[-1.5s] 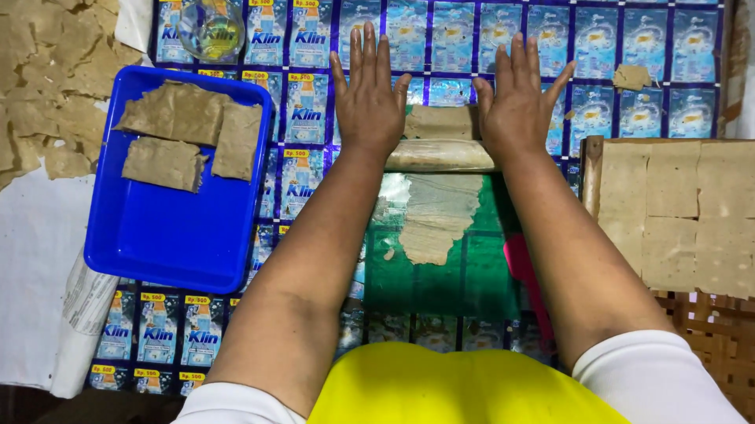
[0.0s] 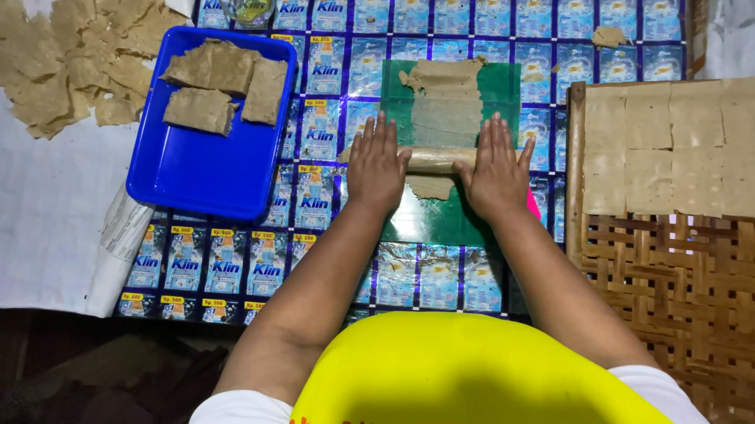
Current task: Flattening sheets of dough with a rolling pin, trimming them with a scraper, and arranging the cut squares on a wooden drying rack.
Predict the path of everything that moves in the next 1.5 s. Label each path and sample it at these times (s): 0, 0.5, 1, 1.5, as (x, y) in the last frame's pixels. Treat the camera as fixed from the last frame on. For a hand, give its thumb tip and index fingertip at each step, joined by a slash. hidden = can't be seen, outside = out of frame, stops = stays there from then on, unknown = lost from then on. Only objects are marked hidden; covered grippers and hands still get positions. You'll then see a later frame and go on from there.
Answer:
wooden rolling pin: (436, 160) (430, 184) (341, 130) (344, 126)
pink plastic scraper: (533, 208) (526, 219) (546, 218) (528, 170)
left hand: (411, 151)/(392, 124) (395, 218)/(379, 191) (351, 181)/(324, 163) (352, 183)/(329, 163)
right hand: (456, 163)/(486, 125) (522, 220)/(541, 193) (536, 216)/(538, 209) (509, 169)/(510, 173)

